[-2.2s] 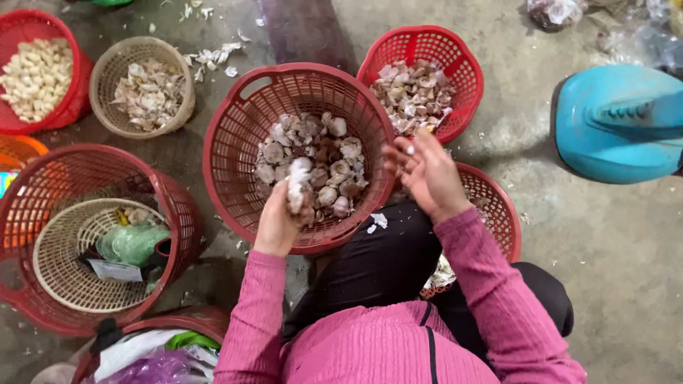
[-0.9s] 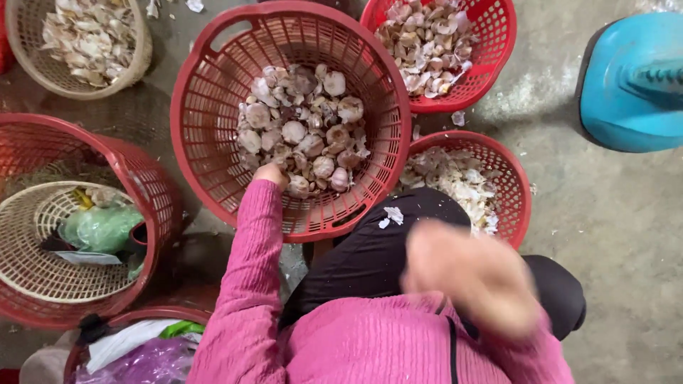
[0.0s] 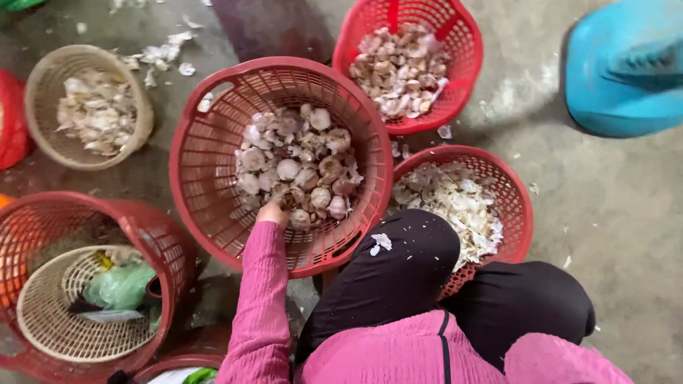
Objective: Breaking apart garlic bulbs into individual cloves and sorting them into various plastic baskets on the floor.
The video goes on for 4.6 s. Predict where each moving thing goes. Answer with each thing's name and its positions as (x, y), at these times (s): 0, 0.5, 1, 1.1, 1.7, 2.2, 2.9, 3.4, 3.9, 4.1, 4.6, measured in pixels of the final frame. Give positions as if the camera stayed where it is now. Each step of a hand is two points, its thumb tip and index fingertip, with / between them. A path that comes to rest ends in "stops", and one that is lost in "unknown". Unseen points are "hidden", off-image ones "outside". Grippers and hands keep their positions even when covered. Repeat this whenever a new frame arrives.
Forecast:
white garlic bulb: (338, 140) (338, 140) (344, 150) (345, 151) (392, 213) (377, 237) (373, 223) (386, 243) (390, 275) (388, 267) (375, 277)
left hand: (290, 212)/(288, 209) (307, 195)/(304, 181) (331, 156)/(333, 149) (336, 155)/(335, 147) (366, 205)/(376, 194) (293, 157)/(304, 162) (348, 202)/(362, 187) (358, 218)/(372, 200) (339, 219)/(367, 221) (348, 232)/(370, 211) (351, 233)/(370, 228)
right hand: (466, 309)/(457, 311) (475, 305)/(462, 310) (563, 185)/(530, 208) (586, 201)/(555, 226) (361, 217)/(370, 178) (356, 244)/(361, 193) (361, 231)/(361, 191) (386, 196)/(379, 223) (383, 259)/(372, 235) (389, 239)/(379, 245) (377, 251)/(385, 217)

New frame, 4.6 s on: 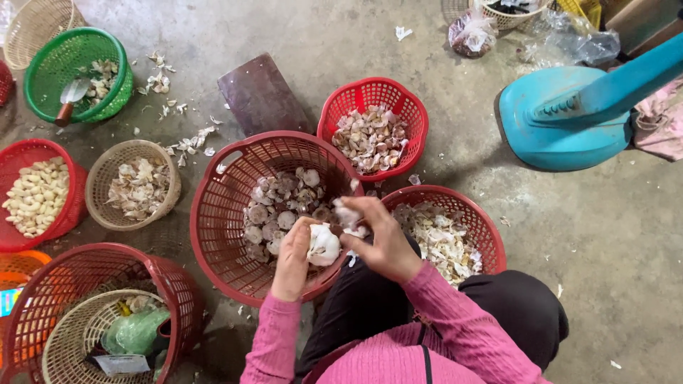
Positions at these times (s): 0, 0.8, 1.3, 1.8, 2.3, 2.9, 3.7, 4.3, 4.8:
white garlic bulb: (322, 244) (317, 273) (324, 262) (353, 260) (373, 259) (360, 244) (363, 249) (361, 249) (368, 254)
left hand: (312, 226)/(332, 226) (313, 247)/(316, 263) (310, 250)/(323, 242) (331, 245)/(350, 241) (361, 235)/(384, 241) (344, 217)/(369, 228) (349, 219)/(362, 223) (345, 231)/(363, 222) (373, 246)/(370, 232)
right hand: (335, 240)/(339, 213) (335, 260)/(323, 252) (336, 247)/(333, 239) (416, 141)/(426, 123) (390, 222)/(388, 232) (375, 239)/(375, 233) (363, 257)/(364, 234) (404, 228)/(406, 222) (375, 264)/(371, 248)

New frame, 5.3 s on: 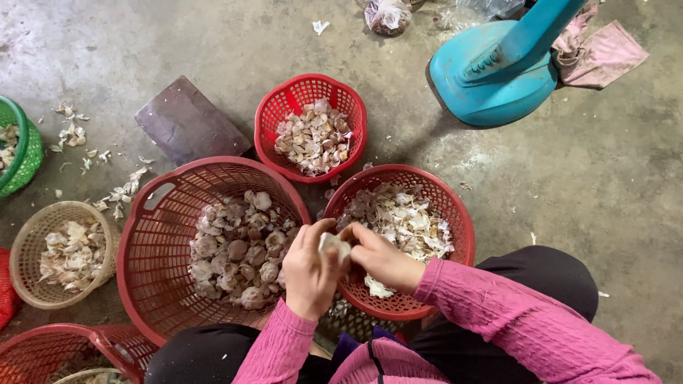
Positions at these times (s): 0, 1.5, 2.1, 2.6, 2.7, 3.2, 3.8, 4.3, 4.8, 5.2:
white garlic bulb: (333, 251) (343, 256) (346, 257) (345, 262) (342, 261) (342, 249) (339, 257) (345, 251) (349, 242) (355, 255)
left hand: (334, 240)/(333, 221) (326, 231)/(339, 236) (325, 223)/(348, 224) (338, 233)/(347, 241) (333, 227)/(347, 237) (325, 225)/(334, 227) (317, 227)/(338, 232) (329, 232)/(338, 234) (328, 232)/(343, 223) (353, 241)/(353, 246)
right hand: (356, 248)/(336, 244) (329, 264)/(335, 233) (375, 203)/(376, 219) (358, 266)/(359, 269) (355, 264)/(358, 266) (354, 261)/(343, 239) (349, 243)/(346, 240) (347, 259)/(345, 258) (390, 234)/(397, 220) (372, 272)/(367, 259)

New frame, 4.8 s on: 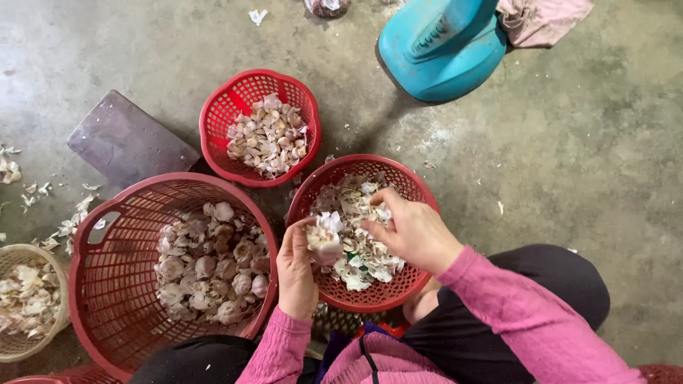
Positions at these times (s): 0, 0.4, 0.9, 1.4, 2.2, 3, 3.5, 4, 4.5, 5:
white garlic bulb: (324, 237) (332, 249) (321, 237) (330, 245) (325, 239) (296, 234) (313, 251) (321, 241) (312, 243) (314, 244)
left hand: (301, 231)/(316, 219) (328, 235)/(330, 240) (295, 228)/(315, 217) (301, 227)/(324, 219) (309, 233)/(329, 228) (270, 229)/(274, 222) (302, 242)/(309, 232) (303, 242)/(304, 227) (295, 238)/(302, 227) (301, 241)/(302, 236)
right hand: (363, 222)/(369, 207) (353, 263)/(345, 252) (352, 223)/(358, 241) (335, 257)/(335, 240) (339, 236)/(332, 240) (300, 205)/(298, 185) (327, 266)/(305, 245) (342, 213)/(327, 212) (323, 255)/(315, 239) (331, 253)/(318, 237)

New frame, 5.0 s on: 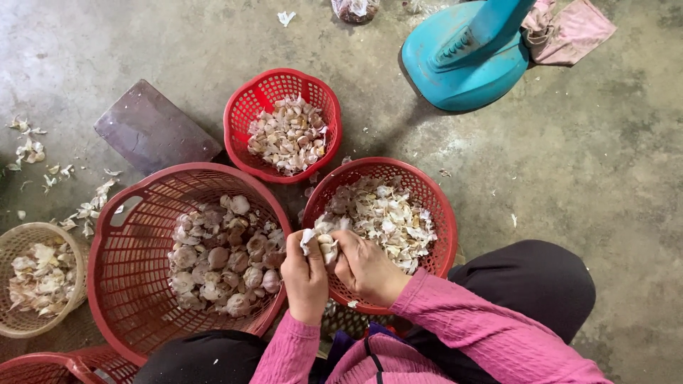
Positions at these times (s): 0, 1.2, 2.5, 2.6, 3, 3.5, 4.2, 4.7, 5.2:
white garlic bulb: (323, 245) (350, 241) (160, 282) (20, 290) outside stops
pinkish garlic bulb: (271, 281) (271, 281) (271, 281) (271, 281) (271, 281) (271, 281) (268, 247) (250, 245) (252, 265)
left hand: (314, 240)/(315, 236) (337, 254)/(344, 231) (169, 284)/(155, 273) (35, 304)/outside (221, 247)/(223, 236) (278, 267)/(265, 256) (279, 241)/(276, 237) (233, 228)/(260, 228) (256, 238)/(269, 230)
right hand: (342, 255)/(331, 238) (351, 244)/(353, 240) (325, 141)/(325, 142) (317, 169)/(314, 163) (284, 234)/(288, 200) (291, 238)/(295, 205) (287, 236)/(293, 201) (272, 249)/(271, 222) (266, 252)/(265, 247)

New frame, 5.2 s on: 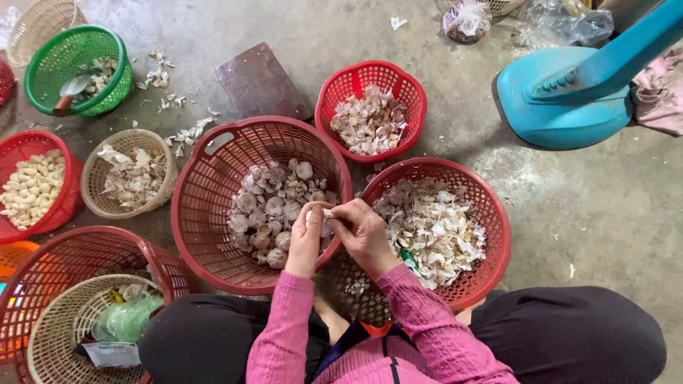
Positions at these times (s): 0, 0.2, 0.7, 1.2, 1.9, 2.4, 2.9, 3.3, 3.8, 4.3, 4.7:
pinkish garlic bulb: (319, 221) (328, 220) (320, 221) (330, 228) (327, 212) (324, 228) (316, 219) (328, 215) (322, 206) (319, 212) (314, 225)
left hand: (319, 206)/(331, 204) (333, 214)/(332, 199) (299, 200)/(320, 201) (314, 214)/(338, 221) (316, 196)/(326, 188) (318, 205)/(328, 218) (294, 203)/(320, 196) (326, 208)/(331, 203) (334, 195)/(352, 193) (321, 199)/(348, 196) (300, 215)/(334, 208)
right hand: (327, 219)/(327, 214) (339, 207)/(337, 212) (334, 204)/(328, 211) (339, 206)/(320, 211) (339, 201)/(331, 197) (339, 224)/(341, 225) (358, 206)/(355, 206) (334, 216)/(330, 207) (336, 195)/(329, 197) (323, 204)/(315, 208) (353, 181)/(347, 186)

